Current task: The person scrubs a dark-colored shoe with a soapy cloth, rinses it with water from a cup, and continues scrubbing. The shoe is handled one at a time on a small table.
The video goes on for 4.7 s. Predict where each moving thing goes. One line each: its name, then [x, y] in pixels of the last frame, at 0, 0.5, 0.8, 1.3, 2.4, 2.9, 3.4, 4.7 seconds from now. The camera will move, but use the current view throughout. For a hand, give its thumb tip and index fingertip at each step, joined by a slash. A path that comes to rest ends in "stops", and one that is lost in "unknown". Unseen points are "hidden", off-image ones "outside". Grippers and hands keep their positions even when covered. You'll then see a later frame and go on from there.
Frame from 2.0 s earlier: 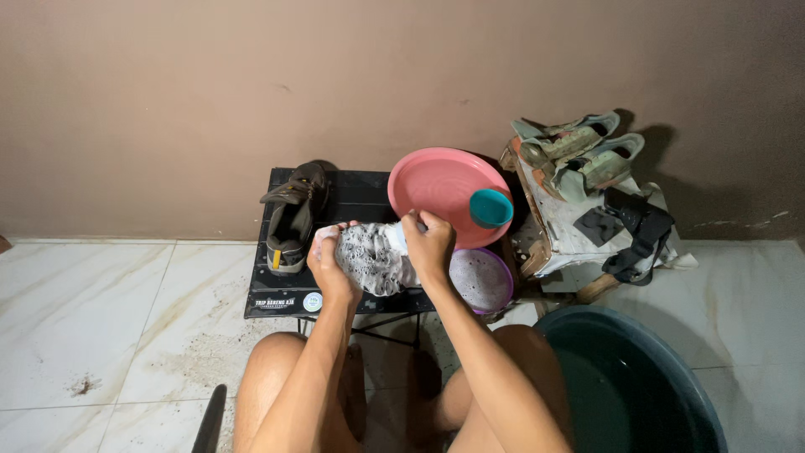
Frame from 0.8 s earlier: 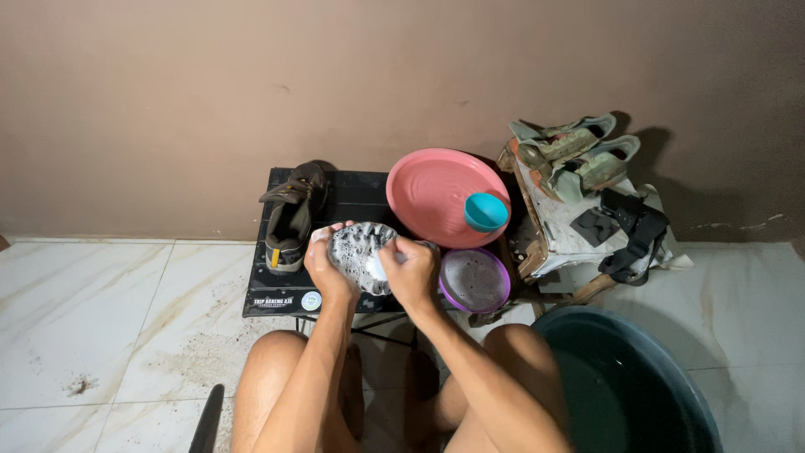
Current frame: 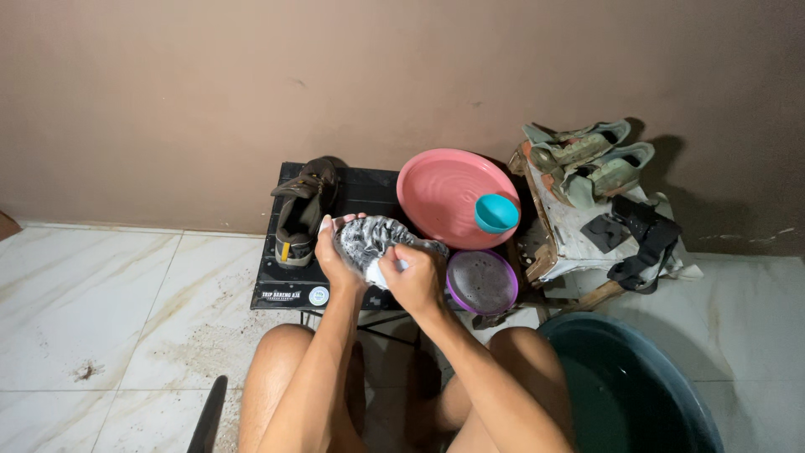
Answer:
small white scrub brush: [380, 271] [382, 273] [398, 267] [407, 264] [380, 238] [367, 243] [397, 229] [399, 231]
left hand: [329, 219]/[354, 218] [338, 215]/[358, 210] [324, 218]/[345, 209] [319, 221]/[340, 211] [329, 228]/[351, 221] [335, 229]/[354, 218] stops
right hand: [392, 249]/[400, 272] [394, 257]/[397, 281] [415, 250]/[416, 273] [422, 248]/[425, 268] [397, 218]/[398, 243] [379, 219]/[383, 242] [412, 212]/[415, 235] [416, 214]/[418, 236]

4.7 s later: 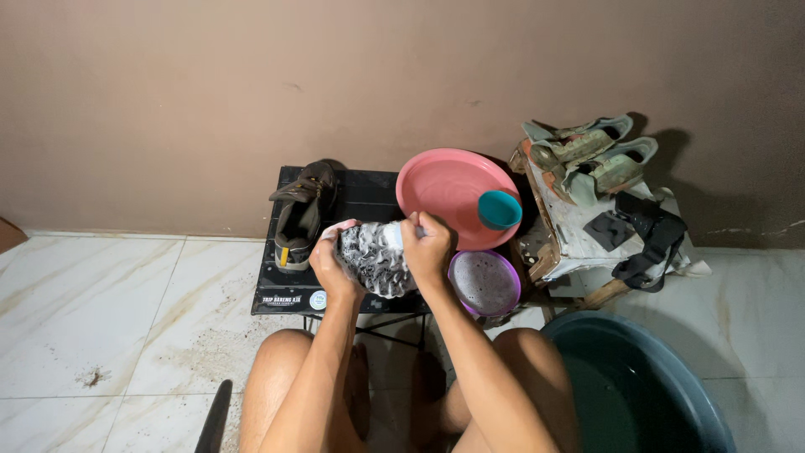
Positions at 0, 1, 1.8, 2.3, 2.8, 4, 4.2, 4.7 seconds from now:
dark soapy shoe: [384, 258] [384, 259] [370, 257] [373, 255] [374, 253] [367, 265] stops
small white scrub brush: [398, 234] [364, 261] [379, 244] [399, 249] [390, 260] [395, 274] [383, 277] [377, 250]
left hand: [338, 233]/[360, 222] [331, 234]/[356, 225] [322, 232]/[344, 219] [319, 230]/[340, 218] [320, 224]/[339, 213] [300, 234]/[323, 223] stops
right hand: [414, 216]/[417, 238] [354, 242]/[368, 266] [384, 226]/[395, 255] [409, 228]/[415, 252] [398, 238]/[405, 262] [402, 254]/[411, 278] [385, 257]/[392, 280] [378, 237]/[391, 255]

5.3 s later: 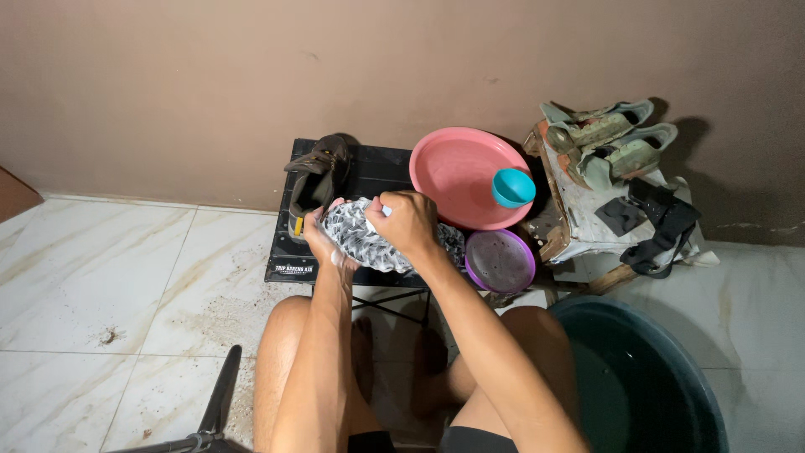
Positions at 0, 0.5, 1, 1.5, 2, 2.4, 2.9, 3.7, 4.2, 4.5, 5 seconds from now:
dark soapy shoe: [384, 242] [389, 243] [401, 242] [402, 241] [387, 246] [395, 245] [399, 239] [389, 243] stops
small white scrub brush: [379, 214] [358, 212] [335, 231] [341, 214] [371, 198] [359, 215] [332, 227] [389, 196] [377, 232] [415, 223] [408, 221]
right hand: [376, 201]/[390, 218] [355, 198]/[366, 213] [324, 217]/[337, 237] [335, 204]/[348, 219] [367, 185]/[378, 204] [351, 201]/[362, 218] [322, 215]/[333, 229] [387, 181]/[390, 199] [370, 219]/[377, 239] [425, 201]/[427, 224] [421, 197]/[423, 221]

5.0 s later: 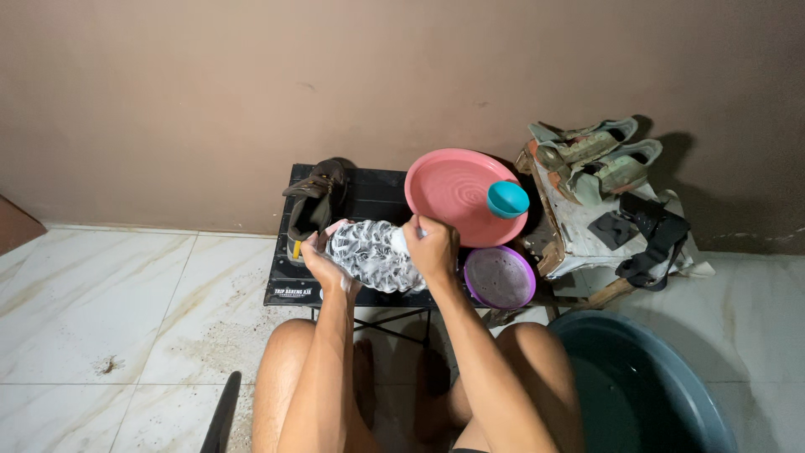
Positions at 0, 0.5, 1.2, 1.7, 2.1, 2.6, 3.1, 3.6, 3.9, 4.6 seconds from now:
small white scrub brush: [402, 239] [386, 250] [389, 249] [384, 256] [406, 244] [414, 243] [347, 272] [387, 266] [361, 237] [367, 268]
right hand: [415, 216]/[417, 238] [393, 228]/[402, 251] [396, 227]/[403, 251] [386, 237]/[397, 258] [414, 222]/[418, 246] [427, 222]/[432, 246] [349, 255]/[361, 277] [389, 248]/[398, 270] [357, 217]/[367, 240] [363, 248]/[376, 269]

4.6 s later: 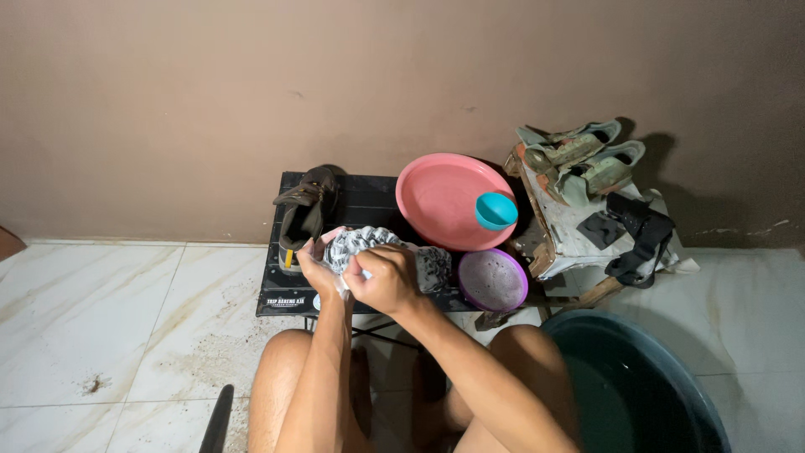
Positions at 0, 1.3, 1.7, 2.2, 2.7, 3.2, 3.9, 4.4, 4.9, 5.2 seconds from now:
small white scrub brush: [360, 274] [370, 238] [395, 261] [358, 235] [401, 255] [370, 232] [373, 258] [393, 240] [369, 240] [396, 250]
right hand: [355, 255]/[368, 276] [374, 218]/[386, 240] [396, 240]/[407, 261] [360, 217]/[370, 238] [406, 237]/[415, 259] [381, 213]/[388, 238] [357, 261]/[374, 257] [378, 240]/[393, 243] [351, 242]/[369, 242] [382, 248]/[400, 252]

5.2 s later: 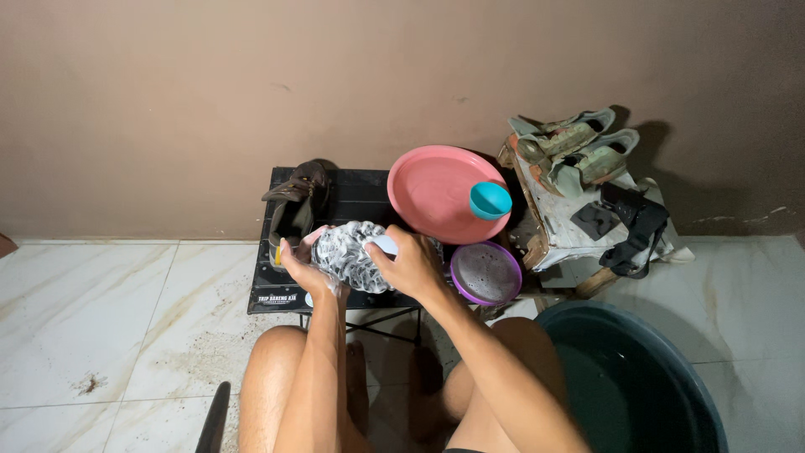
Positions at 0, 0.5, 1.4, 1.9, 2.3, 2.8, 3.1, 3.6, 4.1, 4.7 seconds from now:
small white scrub brush: [384, 245] [352, 237] [354, 237] [364, 264] [382, 229] [373, 254] [372, 234] [387, 247] [357, 267] [379, 262]
left hand: [282, 240]/[327, 228] [287, 239]/[327, 230] [290, 241]/[331, 233] [288, 241]/[330, 231] [295, 239]/[337, 234] [290, 242]/[330, 233] [291, 240]/[331, 231] [279, 244]/[321, 229] [326, 224]/[322, 234] [326, 223]/[321, 234]
right hand: [369, 244]/[387, 248] [334, 237]/[355, 242] [336, 236]/[359, 241] [346, 265]/[369, 271] [364, 225]/[384, 237] [354, 249]/[375, 261] [354, 231]/[372, 240] [372, 243]/[389, 254] [343, 266]/[365, 269] [360, 259]/[379, 265]

